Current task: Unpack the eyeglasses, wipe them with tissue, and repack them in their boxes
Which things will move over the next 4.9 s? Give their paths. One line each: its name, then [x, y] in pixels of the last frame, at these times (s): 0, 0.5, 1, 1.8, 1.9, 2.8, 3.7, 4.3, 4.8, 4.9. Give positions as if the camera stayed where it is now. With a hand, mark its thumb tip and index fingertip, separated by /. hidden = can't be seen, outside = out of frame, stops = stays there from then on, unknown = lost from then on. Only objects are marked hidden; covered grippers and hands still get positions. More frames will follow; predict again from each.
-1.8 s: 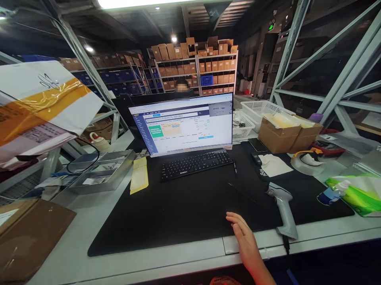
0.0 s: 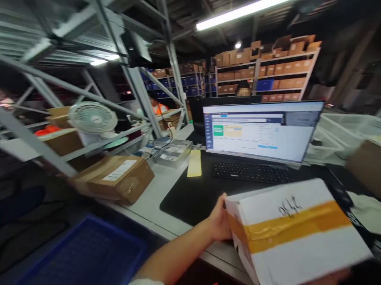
white cardboard carton with yellow tape: [295, 234] [236, 200] [235, 201] [246, 205] [247, 205] [247, 206] [255, 209] [244, 218] [170, 219] [179, 213]
black utility knife: hidden hidden [309, 223] [305, 260] [304, 256] [299, 247] [300, 239] [291, 199] [225, 191] [233, 190]
left hand: [224, 193]/[250, 210] [217, 172]/[218, 164] [237, 213]/[262, 184] [271, 243]/[278, 212] [272, 243]/[280, 214] [269, 242]/[278, 215] [269, 240]/[275, 216] [237, 234]/[246, 222] [158, 199]/[165, 186] [164, 187]/[173, 181]

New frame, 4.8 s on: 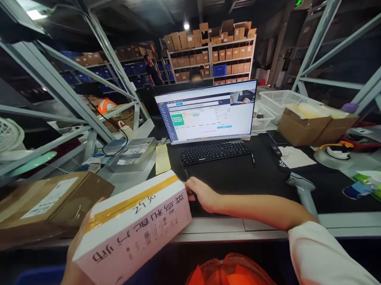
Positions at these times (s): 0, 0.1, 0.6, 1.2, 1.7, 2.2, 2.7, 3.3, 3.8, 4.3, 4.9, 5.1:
white cardboard carton with yellow tape: [136, 226] [146, 216] [189, 182] [188, 178] [187, 179] [186, 178] [185, 178] [187, 179] [189, 180] [189, 183] [203, 182] [198, 181]
black utility knife: [188, 177] [193, 174] [235, 199] [228, 194] [228, 192] [229, 195] [239, 170] [230, 188] [230, 186] [239, 167] [231, 153] [205, 182]
left hand: [112, 211]/[122, 195] [117, 196]/[132, 186] [168, 156]/[173, 159] [210, 197]/[201, 175] [210, 199]/[200, 178] [210, 200]/[200, 179] [210, 200]/[202, 179] [210, 200]/[208, 187] [208, 199]/[208, 187] [176, 191]/[169, 178] [183, 207]/[175, 190] [187, 204]/[191, 196]
right hand: [187, 175]/[191, 186] [195, 178]/[196, 187] [236, 202]/[233, 203] [234, 197]/[231, 191] [235, 192]/[230, 186] [236, 194]/[231, 186] [247, 174]/[246, 168] [236, 191]/[231, 182] [236, 187]/[231, 178] [242, 174]/[238, 173] [228, 159]/[230, 164] [211, 184]/[206, 179]

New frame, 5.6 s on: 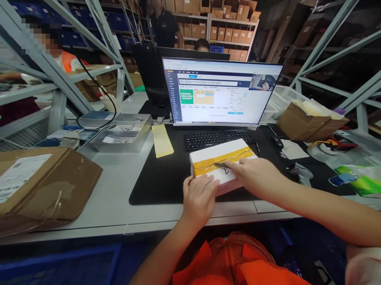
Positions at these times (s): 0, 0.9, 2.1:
black utility knife: [224, 165] [279, 165] [279, 165]
left hand: [212, 187]/[220, 182] [227, 164]/[228, 146] [229, 133]/[228, 132]
right hand: [239, 170]/[229, 162] [249, 161]/[249, 145] [254, 164]/[248, 148]

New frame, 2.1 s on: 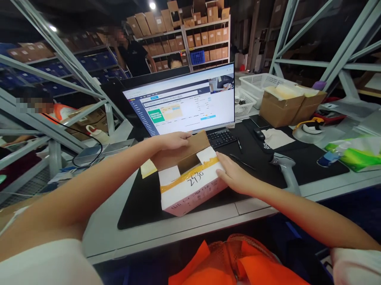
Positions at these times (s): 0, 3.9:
white cardboard carton with yellow tape: [189, 176] [177, 211]
left hand: [191, 144]/[194, 142] [116, 265]/[116, 242]
right hand: [216, 170]/[212, 154] [231, 161]/[227, 160]

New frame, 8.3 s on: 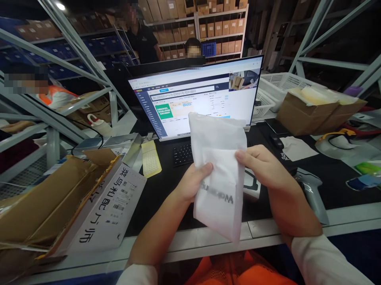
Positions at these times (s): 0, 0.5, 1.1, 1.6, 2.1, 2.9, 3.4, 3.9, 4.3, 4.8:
frosted plastic pouch with white contents: [218, 174] [221, 151] [213, 145] [185, 198] [185, 196] [179, 205] stops
black computer mouse: [276, 142] [276, 142] [277, 140] [277, 140] [273, 142] [273, 142] [265, 142] stops
left hand: [213, 162]/[219, 156] [212, 153]/[216, 150] [192, 148]/[208, 146] [185, 180]/[187, 181] [189, 172]/[185, 161] [184, 182]/[185, 177] [193, 160]/[189, 154] [192, 161]/[189, 155] [192, 160]/[188, 154] [189, 158]/[186, 152]
right hand: [234, 152]/[239, 173] [219, 155]/[208, 162] [260, 136]/[250, 136] [267, 137]/[273, 135] [265, 138]/[271, 133] [267, 139]/[272, 132] [199, 153]/[197, 151] [198, 156]/[199, 156] [199, 154]/[198, 147] [200, 145]/[200, 143]

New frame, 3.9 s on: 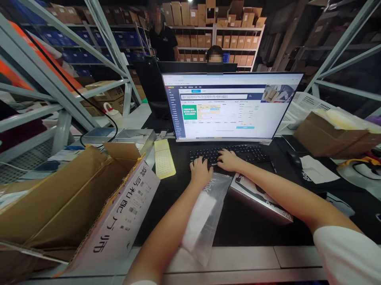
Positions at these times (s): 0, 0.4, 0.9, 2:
left hand: [211, 167]/[208, 160] [211, 166]/[206, 159] [208, 163]/[204, 157] [210, 158]/[208, 156]
right hand: [217, 163]/[217, 162] [218, 161]/[217, 154] [223, 152]/[221, 149] [289, 155]/[291, 151]

